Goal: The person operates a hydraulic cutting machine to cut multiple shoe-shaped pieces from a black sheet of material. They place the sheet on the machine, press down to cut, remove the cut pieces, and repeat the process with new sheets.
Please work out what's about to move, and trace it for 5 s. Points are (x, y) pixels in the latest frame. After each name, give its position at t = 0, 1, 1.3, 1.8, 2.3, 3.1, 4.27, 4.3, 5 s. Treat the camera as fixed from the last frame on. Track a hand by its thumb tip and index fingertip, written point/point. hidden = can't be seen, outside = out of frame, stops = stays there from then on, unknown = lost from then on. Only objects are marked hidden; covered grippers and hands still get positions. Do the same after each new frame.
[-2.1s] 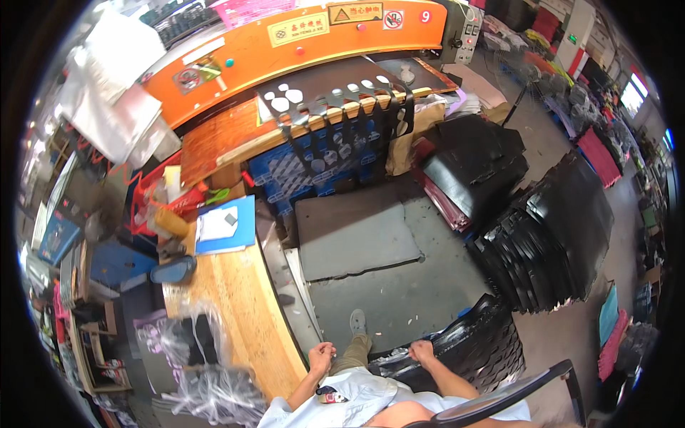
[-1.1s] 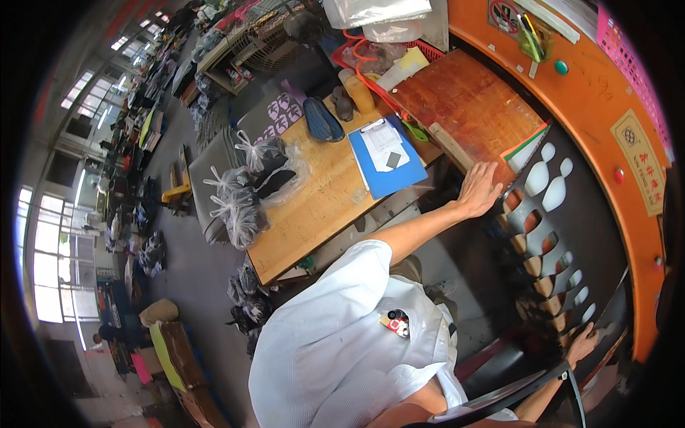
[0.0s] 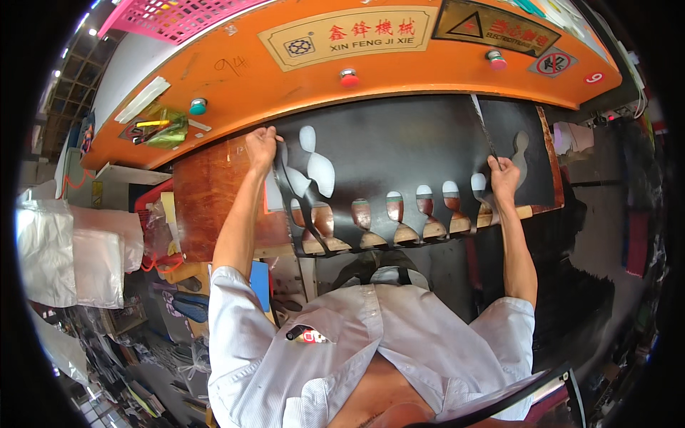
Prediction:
black sheet with sole-shaped cutouts: (391, 171) (381, 171) (381, 163) (383, 157) (373, 156) stops
gray sole-shaped cutting die: (520, 158) (520, 158) (520, 158) (520, 158) (518, 156) (353, 168) (346, 149) (346, 150) (351, 181)
sliding wooden cutting table: (364, 177) (364, 177) (364, 177) (364, 177) (366, 174) (344, 201) (352, 164) (352, 163) (344, 183)
left hand: (272, 128)/(277, 138) (283, 229)/(292, 238) (266, 186)/(270, 200) (344, 227)/(334, 219) (343, 235)/(335, 231) (357, 278)/(357, 284) (341, 207)/(337, 217) (341, 208)/(337, 219) (350, 249)/(346, 257)
right hand: (489, 158)/(492, 162) (467, 129)/(469, 133) (477, 116)/(479, 120) (502, 161)/(523, 152) (506, 169)/(523, 161) (349, 198)/(362, 171) (352, 139)/(360, 131) (350, 133)/(357, 128) (347, 203)/(357, 177)

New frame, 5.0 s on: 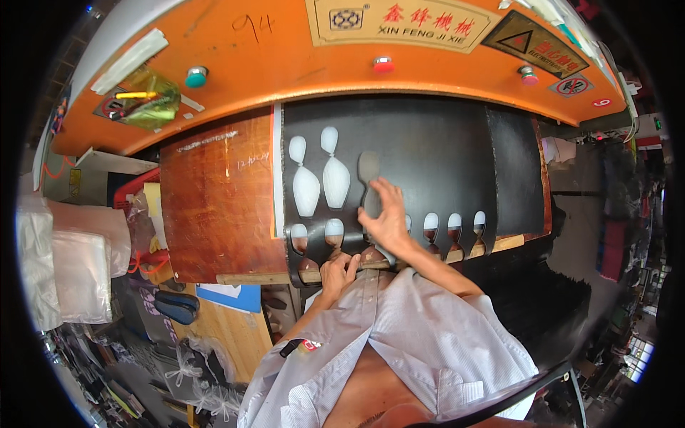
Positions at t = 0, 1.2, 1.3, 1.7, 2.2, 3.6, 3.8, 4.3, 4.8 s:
gray sole-shaped cutting die: (370, 186) (369, 143) (369, 143) (369, 143) (369, 143) (369, 143) (369, 143) (396, 173) (386, 161)
sliding wooden cutting table: (359, 187) (367, 181) (373, 173) (419, 159) (449, 160) (359, 178) (364, 194) (364, 194) (386, 190)
left hand: (358, 256)/(351, 264) (352, 228)/(343, 239) (349, 220)/(341, 230) (343, 181)/(339, 190) (321, 151)/(314, 161) (335, 204)/(326, 196) (335, 175)/(327, 151) (355, 219)/(346, 195) (322, 263)/(315, 255)
right hand: (361, 209)/(374, 181) (382, 94)/(411, 85) (378, 79)/(407, 85) (466, 104)/(450, 102) (492, 140)/(491, 145) (423, 194)/(428, 186) (348, 177)/(375, 147) (391, 209)/(408, 185) (365, 193)/(391, 170)

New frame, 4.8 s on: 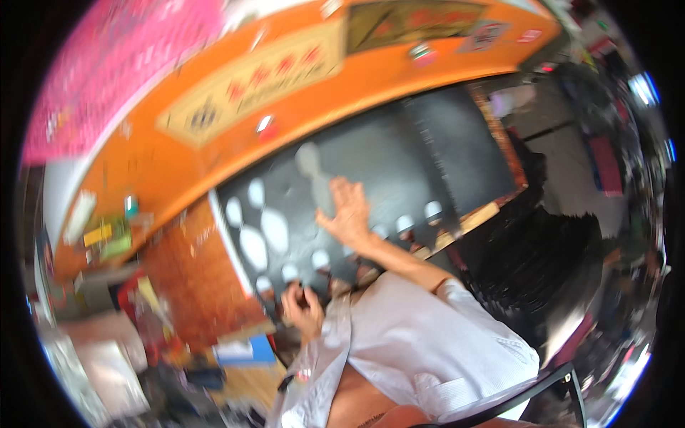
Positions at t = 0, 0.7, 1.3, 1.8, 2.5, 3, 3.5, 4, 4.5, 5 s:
gray sole-shaped cutting die: (317, 180) hidden hidden hidden hidden hidden hidden (350, 142) (350, 142) (351, 157)
sliding wooden cutting table: (316, 209) (580, 259) (580, 259) (580, 259) (580, 259) (580, 259) (580, 259) (580, 259) (360, 184) (338, 188)
left hand: (308, 289)/(298, 284) (306, 206)/(287, 196) (416, 207)/(407, 188) (434, 205)/(428, 185) (454, 201)/(446, 182) (451, 198)/(443, 178) (435, 193)/(424, 173) (333, 187)/(314, 174) (320, 247)/(302, 238) (344, 193)/(328, 171)
right hand: (320, 212)/(334, 183) (395, 131)/(398, 137) (567, 259)/(562, 248) (552, 310)/(541, 302) (525, 363)/(523, 338) (571, 348)/(577, 355) outside (495, 257)/(488, 256) (384, 189)/(398, 166) (354, 183)/(356, 165)

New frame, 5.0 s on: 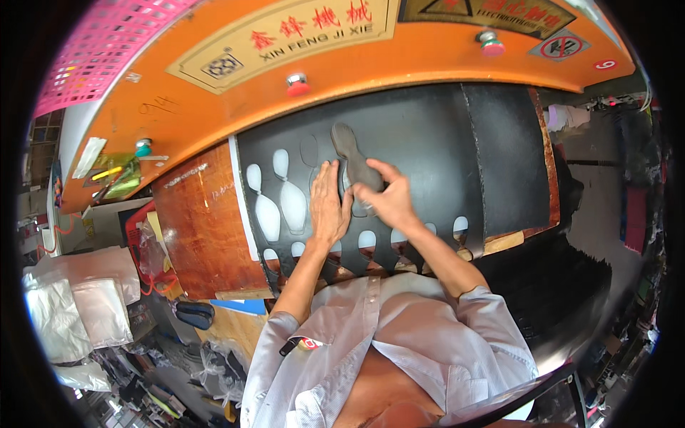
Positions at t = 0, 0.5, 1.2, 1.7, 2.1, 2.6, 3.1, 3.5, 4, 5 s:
gray sole-shaped cutting die: (354, 163) (381, 154) hidden hidden (365, 95) (375, 136) (414, 164) (401, 130) (391, 92) (391, 92)
sliding wooden cutting table: (342, 182) (342, 182) (285, 152) (334, 139) (339, 142) (342, 175) (342, 175) (343, 170) (346, 127) (357, 150)
left hand: (345, 190)/(334, 163) (328, 223)/(322, 209) (347, 168)/(329, 160) (330, 155)/(317, 150) (330, 166)/(316, 158) (362, 164)/(354, 137) (377, 198)/(362, 171) (354, 241)/(342, 229) (337, 156)/(323, 154) (339, 176)/(329, 175)
right hand: (355, 185)/(366, 163) (376, 186)/(395, 159) (497, 38)/(493, 45) (407, 149)/(410, 135) (404, 164)/(404, 155) (365, 168)/(385, 139) (412, 197)/(430, 170) (396, 162)/(416, 138) (478, 53)/(477, 55) (428, 175)/(436, 163)

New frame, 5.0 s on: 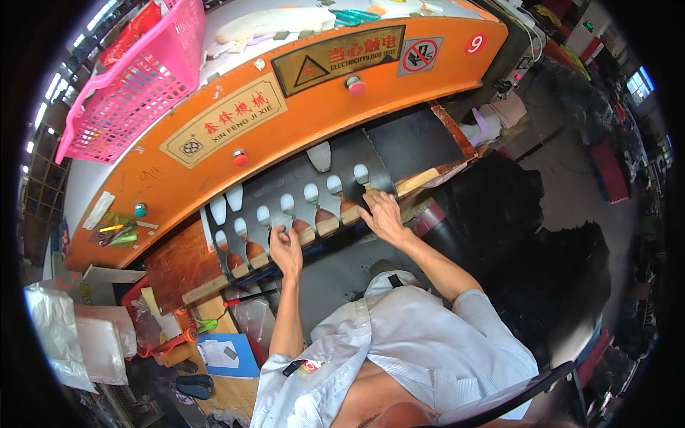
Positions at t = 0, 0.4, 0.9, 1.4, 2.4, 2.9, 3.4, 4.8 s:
black sheet with sole-shaped cutouts: (294, 198) (294, 198) (294, 198) (294, 198) (294, 198) (294, 198) (294, 198) (314, 243)
gray sole-shaped cutting die: (319, 156) (319, 156) (371, 194) (353, 169) (350, 165) (349, 164) (374, 217) (425, 196)
sliding wooden cutting table: (300, 203) (305, 219) (305, 219) (300, 219) (298, 190) (304, 213) (318, 239) (318, 239)
left hand: (293, 230)/(285, 231) (329, 208)/(319, 189) (349, 236)/(334, 217) (303, 273)/(296, 268) (277, 211)/(272, 217) (298, 259)/(292, 257) (370, 237)/(362, 216) (286, 330)/(286, 336)
right hand: (361, 208)/(366, 197) (331, 215)/(343, 187) (375, 221)/(382, 194) (361, 180)/(371, 163) (370, 159)/(375, 165) (388, 209)/(393, 215) (373, 241)/(387, 217) (398, 204)/(406, 199)

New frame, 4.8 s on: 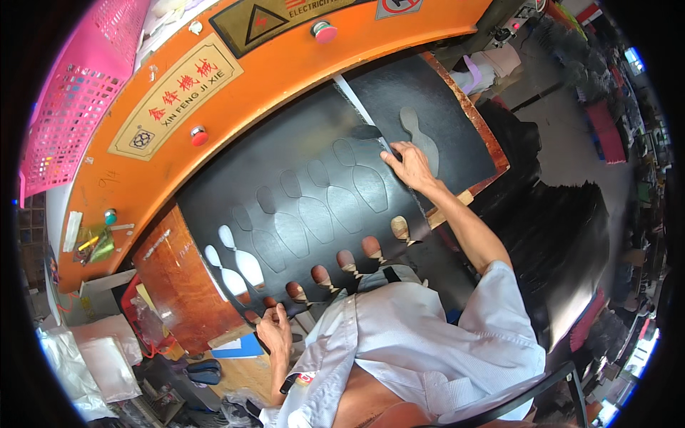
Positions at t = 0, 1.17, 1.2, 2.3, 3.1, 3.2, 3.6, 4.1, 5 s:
black sheet with sole-shaped cutouts: (300, 203) (288, 201) (290, 201) (312, 195) (298, 201) (296, 203) (286, 206) (270, 213) (263, 219)
stack of black cut sole pieces: (364, 177) (364, 177) (364, 177) (296, 170) (290, 192) (255, 185) (315, 235) (262, 197) (246, 209)
left hand: (278, 305)/(278, 311) (377, 211)/(372, 181) (377, 216)/(373, 186) (294, 164)/(307, 155) (289, 190)/(297, 177) (252, 182)/(260, 166) (316, 254)/(331, 222) (254, 187)/(272, 180) (246, 208)/(257, 197)
right hand: (387, 151)/(397, 145) (413, 210)/(421, 210) (412, 216)/(420, 217) (400, 219)/(405, 213) (366, 241)/(365, 238) (351, 247)/(351, 247) (339, 236)/(340, 247) (348, 253)/(350, 257) (317, 255)/(319, 262)

